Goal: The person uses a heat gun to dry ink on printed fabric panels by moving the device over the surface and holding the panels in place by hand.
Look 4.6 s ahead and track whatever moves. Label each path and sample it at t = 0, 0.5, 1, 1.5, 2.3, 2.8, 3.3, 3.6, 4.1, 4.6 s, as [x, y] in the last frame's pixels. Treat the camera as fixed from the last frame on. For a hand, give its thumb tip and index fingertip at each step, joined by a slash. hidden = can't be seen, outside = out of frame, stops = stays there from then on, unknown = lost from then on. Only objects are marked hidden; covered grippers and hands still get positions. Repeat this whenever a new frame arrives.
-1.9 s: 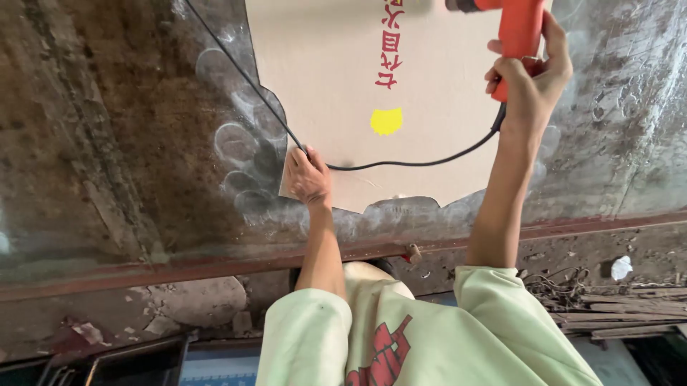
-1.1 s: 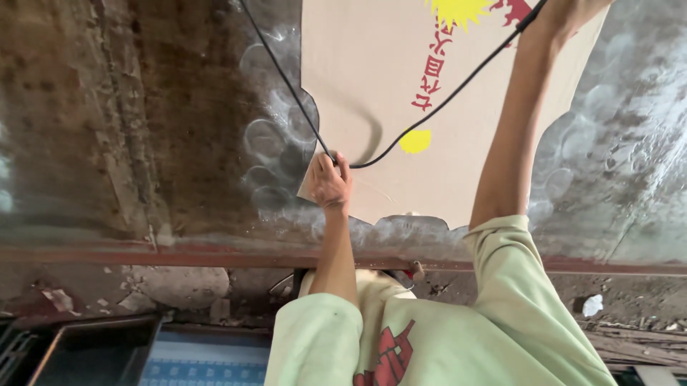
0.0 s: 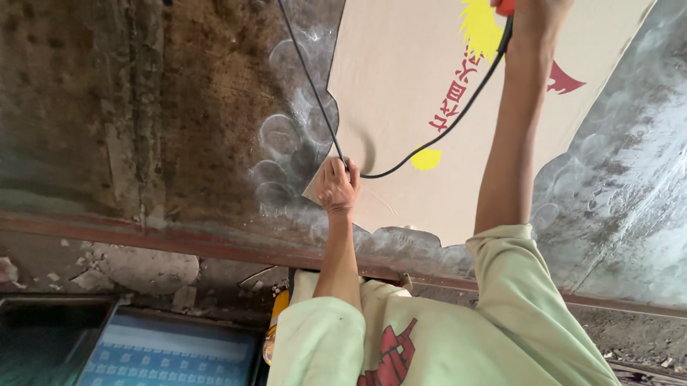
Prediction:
orange heat gun with black cord: hidden [548, 24] [512, 119] [487, 184] [486, 327] [504, 320] [523, 285] [552, 254] [523, 201] [562, 212]
left hand: [350, 159]/[342, 167] [346, 158]/[339, 166] [345, 159]/[336, 167] [314, 165]/[311, 169] [330, 207]/[323, 218] [331, 208]/[328, 218] [323, 224]/[322, 234] [324, 212]/[328, 218] [355, 207]/[346, 207] [362, 230]/[351, 225]

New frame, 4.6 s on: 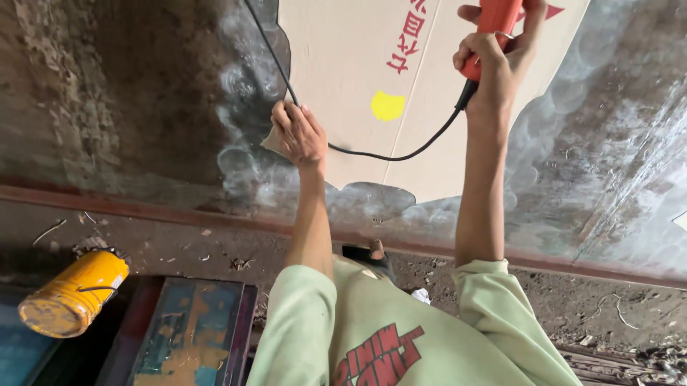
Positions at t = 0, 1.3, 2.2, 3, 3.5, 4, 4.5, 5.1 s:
orange heat gun with black cord: [497, 16] outside outside outside outside outside outside [495, 217]
left hand: [303, 106]/[291, 101] [309, 107]/[301, 114] [307, 106]/[298, 112] [317, 110]/[306, 115] [317, 109]/[307, 115] [324, 110]/[314, 114] [311, 105]/[303, 108] [265, 153]/[261, 142]
right hand: [475, 38]/outside [532, 15]/outside outside outside unknown

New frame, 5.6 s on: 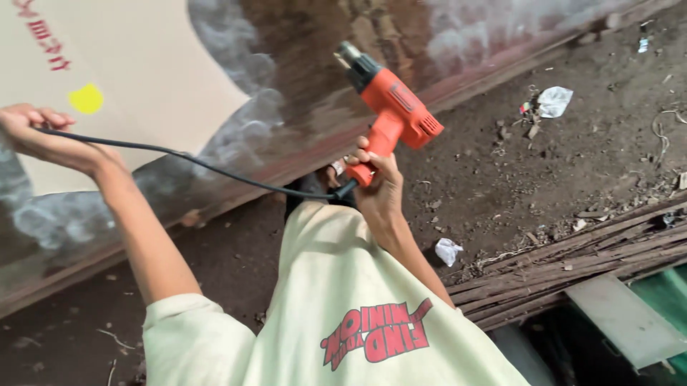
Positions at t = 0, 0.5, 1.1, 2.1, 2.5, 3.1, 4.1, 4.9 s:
orange heat gun with black cord: [392, 107] [429, 105] outside outside outside outside outside outside
left hand: [4, 120]/[36, 126] [95, 94]/[117, 107] [96, 48]/[112, 54] [168, 60]/[160, 63] [176, 58]/[170, 63] [176, 58]/[171, 64] [182, 69]/[180, 75] [190, 60]/[185, 67]
right hand: [370, 158]/[374, 135] [407, 153]/[414, 129] [369, 47]/[387, 15] outside outside outside outside outside

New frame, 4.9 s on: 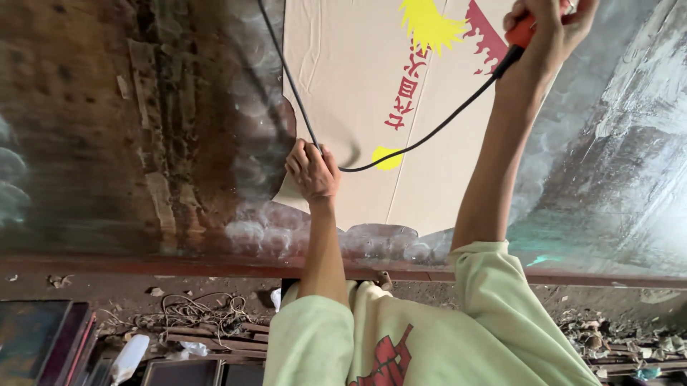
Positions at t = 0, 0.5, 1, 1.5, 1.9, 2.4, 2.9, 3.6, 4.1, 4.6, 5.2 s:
orange heat gun with black cord: [531, 16] [507, 6] [459, 7] [500, 35] [459, 142] [501, 275] [488, 295] [498, 272] [463, 187] [431, 135] [440, 58]
left hand: [326, 148]/[315, 148] [328, 149]/[314, 144] [328, 148]/[315, 144] [325, 147]/[314, 141] [321, 149]/[305, 139] [356, 204]/[354, 207] [366, 190]/[365, 193] [346, 182]/[349, 186] [302, 201]/[309, 206] [303, 174]/[302, 176] [305, 167]/[304, 174]
right hand: outside [493, 14]/outside outside [491, 78]/[506, 36] [458, 202]/[467, 162] [485, 304]/[486, 287] [475, 324]/[472, 303] [483, 294]/[483, 280] [444, 223]/[458, 204] [425, 183]/[439, 153] [434, 93]/[449, 50]

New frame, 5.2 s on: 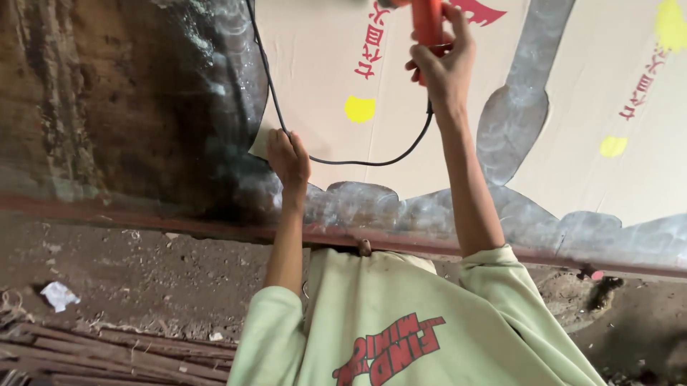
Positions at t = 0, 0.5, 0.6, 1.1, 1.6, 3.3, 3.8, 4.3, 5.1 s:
orange heat gun with black cord: [426, 15] [434, 55] [440, 59] outside [549, 3] hidden hidden outside [536, 226]
left hand: [293, 134]/[292, 142] [290, 128]/[290, 137] [290, 128]/[290, 135] [286, 124]/[288, 132] [290, 121]/[291, 129] [296, 106]/[295, 116] [296, 107]/[295, 117] [295, 114]/[294, 116] [301, 164]/[306, 170]
right hand: [420, 52]/[436, 8] [439, 117]/[450, 74] [445, 120]/[456, 78] [494, 14]/outside [524, 60]/[558, 11] unknown

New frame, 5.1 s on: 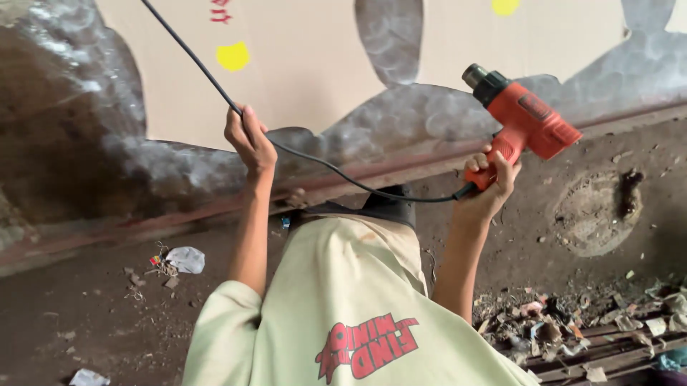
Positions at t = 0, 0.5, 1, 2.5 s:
orange heat gun with black cord: [520, 120] [427, 23] outside outside
left hand: [246, 109]/[255, 117] [210, 92]/[221, 98] [234, 86]/[238, 95] [229, 86]/[235, 95]
right hand: [503, 156]/[508, 145] [415, 88]/[439, 48] [347, 13]/outside outside

